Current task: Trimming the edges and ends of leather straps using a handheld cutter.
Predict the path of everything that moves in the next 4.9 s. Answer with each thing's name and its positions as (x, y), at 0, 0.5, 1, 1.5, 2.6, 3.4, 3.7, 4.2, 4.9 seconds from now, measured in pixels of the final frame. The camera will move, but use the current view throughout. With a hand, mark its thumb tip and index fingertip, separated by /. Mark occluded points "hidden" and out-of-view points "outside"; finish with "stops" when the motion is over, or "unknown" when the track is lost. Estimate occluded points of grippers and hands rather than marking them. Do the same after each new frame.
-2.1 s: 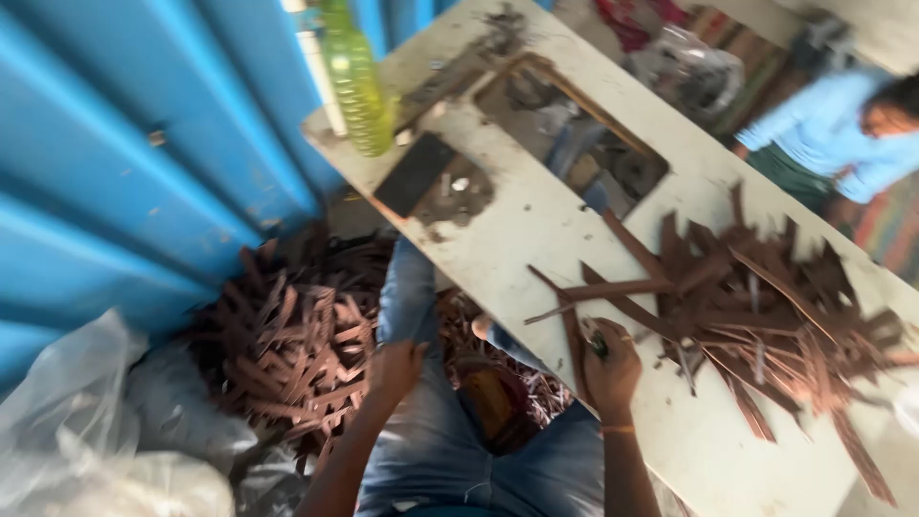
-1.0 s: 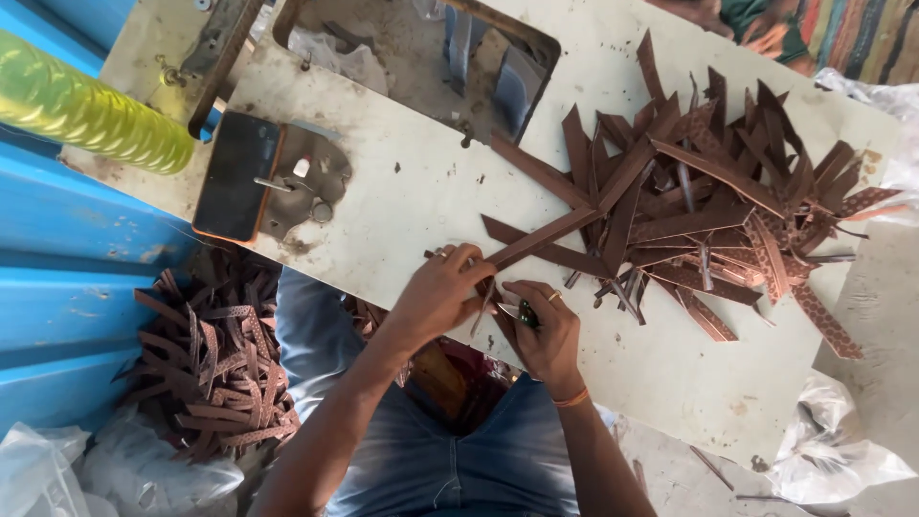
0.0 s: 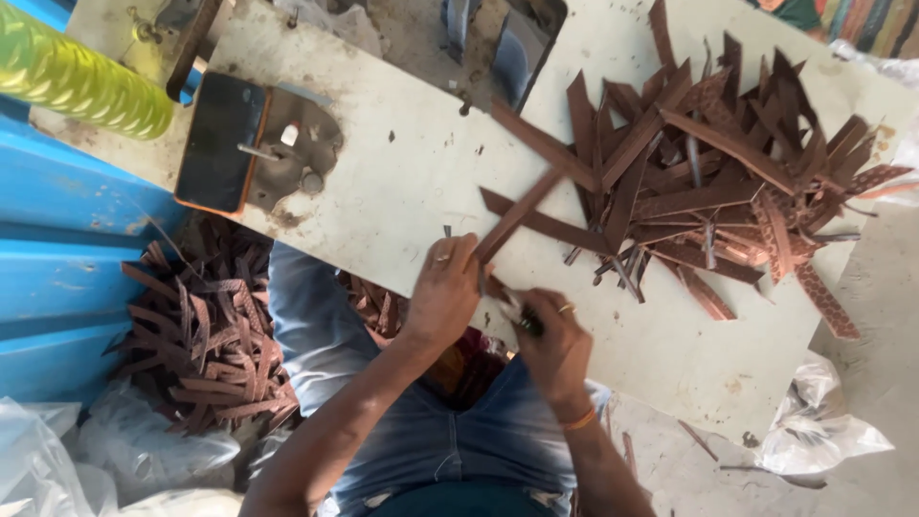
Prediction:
small handheld thread snips cutter: (523, 314) (559, 319) (544, 316) (519, 296) (517, 289) (518, 298) (527, 299) (519, 290) (508, 290)
brown V-shaped leather strap: (488, 258) (505, 273) (498, 276) (496, 277) (494, 274) (496, 277) (497, 277) (492, 276) (485, 274)
left hand: (490, 268)/(471, 252) (497, 281)/(492, 281) (487, 286)/(484, 282) (490, 281)/(485, 282) (487, 280)/(476, 274) (487, 279)/(474, 277) (485, 280)/(476, 277) (463, 272)/(461, 269) (432, 267)/(447, 269)
right hand: (520, 321)/(524, 292) (524, 321)/(547, 287) (525, 309)/(540, 286) (520, 302)/(523, 285) (521, 289)/(515, 280) (514, 294)/(514, 285) (516, 299)/(522, 283) (513, 289)/(513, 281) (500, 283)/(499, 276)

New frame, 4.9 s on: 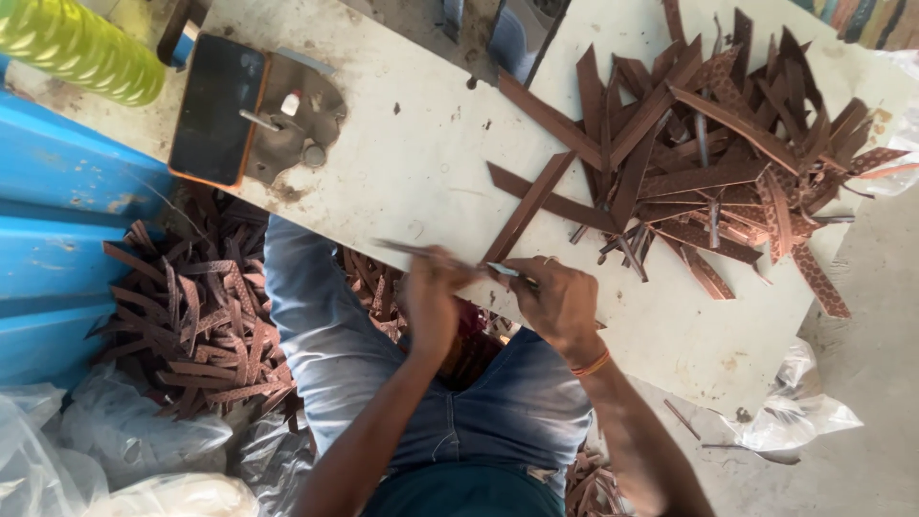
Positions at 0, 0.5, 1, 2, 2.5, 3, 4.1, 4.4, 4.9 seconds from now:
small handheld thread snips cutter: (515, 277) (512, 317) (553, 271) (609, 311) (547, 277) (556, 294) (526, 288) stops
brown V-shaped leather strap: (567, 208) (567, 208) (567, 208) (483, 253) (501, 258) (506, 258) (508, 269) (504, 266) (504, 263)
left hand: (437, 254)/(453, 256) (407, 315)/(416, 323) (450, 323)/(448, 319) (484, 253)/(472, 229) (516, 282)/(491, 263) (489, 265)/(492, 265) (493, 269)/(490, 273) (496, 267)/(491, 275) (487, 271)/(489, 273)
right hand: (508, 270)/(506, 263) (505, 317)/(512, 277) (541, 262)/(557, 244) (613, 296)/(603, 293) (538, 267)/(537, 261) (533, 294)/(543, 260) (528, 293)/(527, 280) (522, 293)/(526, 279) (527, 287)/(526, 273)

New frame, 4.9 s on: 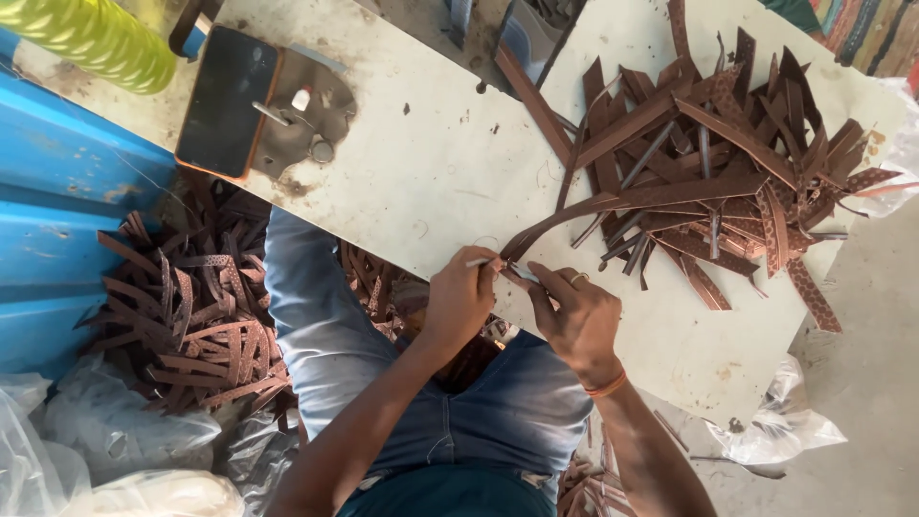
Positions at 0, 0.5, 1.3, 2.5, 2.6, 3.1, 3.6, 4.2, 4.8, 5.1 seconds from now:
small handheld thread snips cutter: (528, 277) (531, 270) (525, 275) (526, 277) (518, 281) (521, 295) (403, 363) (579, 319) (589, 325) (517, 260)
brown V-shaped leather strap: (510, 256) (506, 254) (506, 258) (494, 255) (494, 255) (493, 258) (304, 363) hidden hidden hidden
brown V-shaped leather strap: hidden hidden hidden hidden hidden hidden hidden (501, 265) (497, 255) (481, 252)
left hand: (493, 263)/(495, 265) (482, 259)/(482, 258) (480, 261)/(484, 262) (456, 252)/(459, 252) (458, 253)/(460, 252) (451, 259)/(456, 257) (447, 326)/(454, 328) (485, 324)/(507, 317) (481, 266)/(493, 238) (475, 279)/(469, 251)
right hand: (534, 279)/(533, 265) (533, 271)/(533, 263) (518, 277)/(525, 261) (514, 288)/(537, 259) (507, 286)/(520, 263) (511, 297)/(525, 265) (415, 361)/(401, 311) (563, 299)/(570, 283) (575, 311)/(574, 295) (528, 258)/(514, 232)

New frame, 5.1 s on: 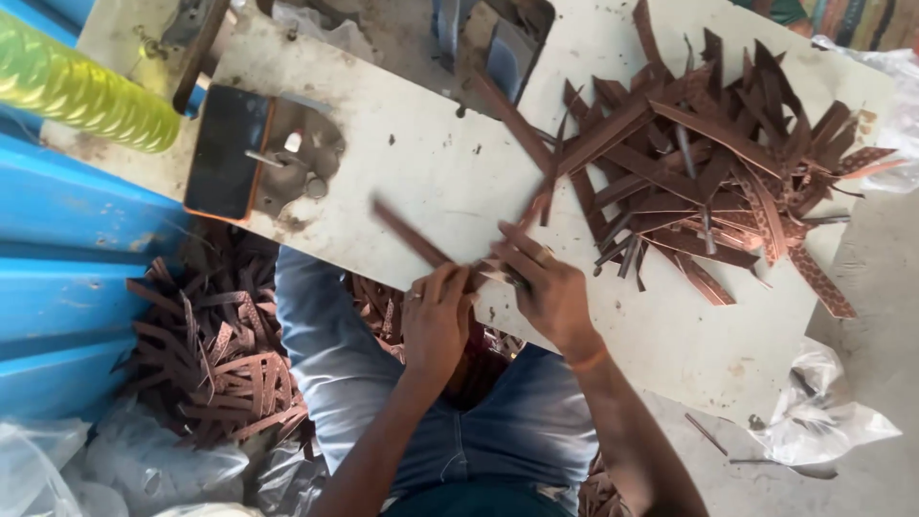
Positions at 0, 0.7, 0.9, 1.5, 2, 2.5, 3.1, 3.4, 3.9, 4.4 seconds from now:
small handheld thread snips cutter: (505, 273) (508, 294) (520, 309) (525, 302) (509, 287) stops
brown V-shaped leather strap: (474, 269) (486, 270) stops
left hand: (472, 295)/(464, 269) (483, 302)/(477, 281) (488, 278)/(482, 281) (486, 275)/(480, 277) (491, 281)/(484, 272) (486, 277)/(482, 273) (474, 273)/(475, 265) (478, 275)/(478, 265) (471, 273)/(476, 265) (470, 274)/(478, 268)
right hand: (516, 270)/(500, 246) (522, 285)/(516, 270) (511, 309)/(494, 284) (519, 306)/(529, 281) (519, 294)/(513, 279) (521, 300)/(521, 282) (515, 294)/(513, 280) (519, 291)/(515, 273) (515, 289)/(514, 278) (509, 290)/(509, 281)

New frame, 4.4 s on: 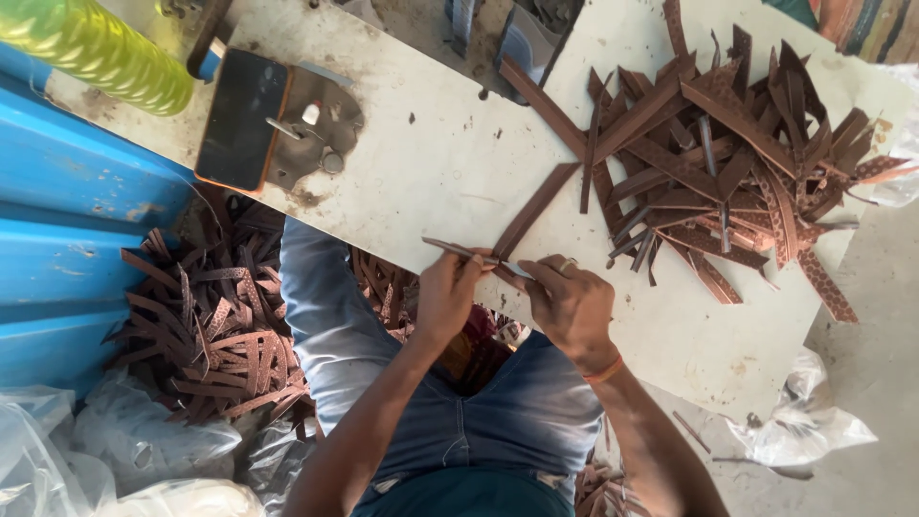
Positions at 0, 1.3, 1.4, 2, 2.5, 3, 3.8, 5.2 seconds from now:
small handheld thread snips cutter: (521, 271) (539, 280) (529, 278) (521, 282) (519, 277) (529, 265) (580, 221) (516, 270)
brown V-shaped leather strap: (551, 115) (551, 115) (551, 115) (551, 115) (551, 115) (551, 115) (557, 142) (490, 242)
left hand: (478, 258)/(485, 251) (472, 258)/(473, 255) (472, 257)/(472, 256) (468, 259)/(471, 259) (464, 262)/(461, 258) (459, 263)/(461, 256) (477, 332)/(483, 329) (497, 273)/(488, 254)
right hand: (521, 276)/(521, 267) (520, 281)/(540, 261) (519, 284)/(533, 264) (521, 282)/(522, 271) (511, 284)/(520, 262) (512, 268)/(512, 262) (558, 204)/(573, 193) (545, 253)/(526, 250)

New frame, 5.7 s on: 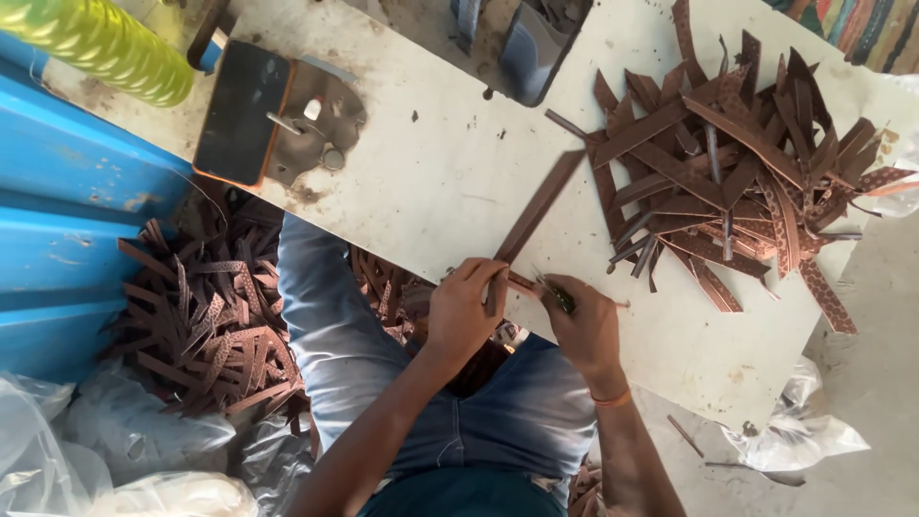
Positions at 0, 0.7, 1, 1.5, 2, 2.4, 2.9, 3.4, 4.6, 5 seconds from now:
small handheld thread snips cutter: (556, 294) (521, 270) (522, 268) (526, 267) (540, 298) (548, 300) (558, 299) (522, 272) stops
right hand: (544, 289)/(548, 275) (525, 279)/(535, 266) (527, 275)/(532, 265) (525, 277)/(532, 266) (532, 301)/(548, 276) (540, 303)/(552, 282) (544, 295)/(553, 273) (534, 281)/(535, 266) (530, 282)/(530, 267) (532, 282)/(525, 272)

